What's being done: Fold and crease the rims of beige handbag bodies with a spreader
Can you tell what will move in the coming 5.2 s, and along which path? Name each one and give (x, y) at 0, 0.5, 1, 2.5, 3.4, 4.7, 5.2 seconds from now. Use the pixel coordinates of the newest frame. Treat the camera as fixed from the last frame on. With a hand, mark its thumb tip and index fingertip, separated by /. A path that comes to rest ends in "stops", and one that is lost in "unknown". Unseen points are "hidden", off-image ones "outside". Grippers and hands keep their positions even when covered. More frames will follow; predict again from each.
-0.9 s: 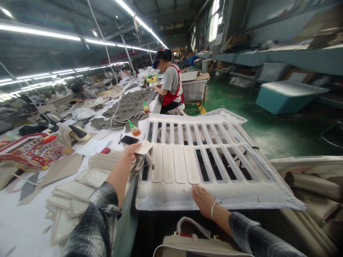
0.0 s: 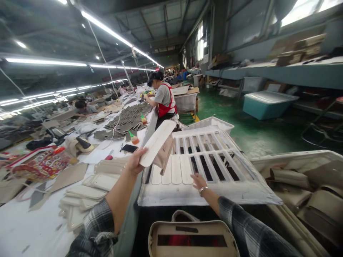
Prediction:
beige handbag body: (192, 239) (192, 239) (192, 239) (181, 235) (186, 238) (206, 249) (205, 241)
cream oblong base panel with lining: (158, 143) (168, 196) (190, 210) (174, 241) (187, 242) (200, 246) (194, 239)
left hand: (148, 150)/(152, 148) (153, 178)/(162, 185) outside/(162, 245) outside/(193, 256) outside/(215, 256) outside/(211, 256) (167, 254)/(164, 232)

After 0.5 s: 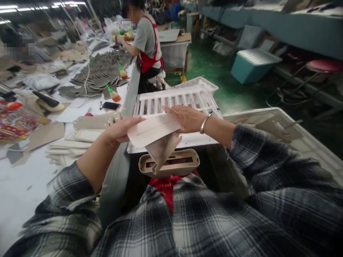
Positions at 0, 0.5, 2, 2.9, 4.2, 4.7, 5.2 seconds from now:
beige handbag body: (170, 164) (170, 164) (165, 165) (168, 167) (181, 170) (181, 165) (170, 168)
cream oblong base panel with lining: (154, 129) (172, 138) (160, 161) (169, 160) (177, 161) (173, 157) (169, 161)
left hand: (140, 114)/(149, 122) (149, 164)/(151, 158) (174, 180)/(172, 166) (177, 177)/(186, 164) (176, 172)/(183, 165) (154, 166)/(152, 157) (141, 165)/(139, 172)
right hand: (172, 129)/(164, 106) (186, 150)/(184, 132) (171, 161)/(167, 146) (198, 159)/(188, 150) unknown

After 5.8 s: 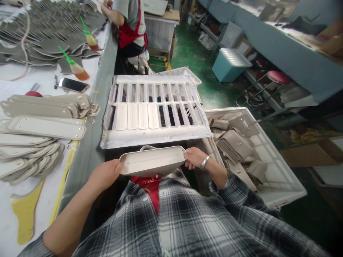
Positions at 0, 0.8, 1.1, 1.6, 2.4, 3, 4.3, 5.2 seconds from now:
left hand: (121, 163)/(118, 171) (112, 155)/(117, 171) (120, 164)/(117, 175) (120, 164)/(117, 172) (122, 161)/(120, 170) (135, 161)/(128, 165) (177, 180)/(177, 165) (123, 164)/(115, 169)
right hand: (184, 156)/(185, 163) (183, 155)/(184, 162) (183, 156)/(185, 161) (184, 156)/(186, 161) (185, 156)/(186, 161) (185, 155)/(186, 160) (182, 154)/(185, 156) (175, 160)/(183, 159)

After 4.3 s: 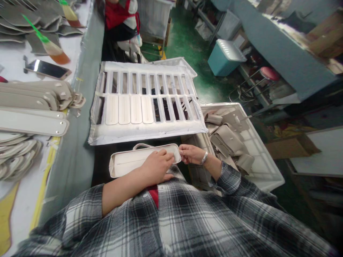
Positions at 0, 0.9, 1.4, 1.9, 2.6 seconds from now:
beige handbag body: (145, 163) (147, 164) (146, 164) (145, 165) (153, 172)
cream oblong base panel with lining: (144, 159) (146, 159) (145, 159) (144, 159) (154, 168)
left hand: (173, 178)/(173, 162) (114, 164)/(105, 169) unknown
right hand: (178, 152)/(181, 153) (171, 158)/(180, 156) unknown

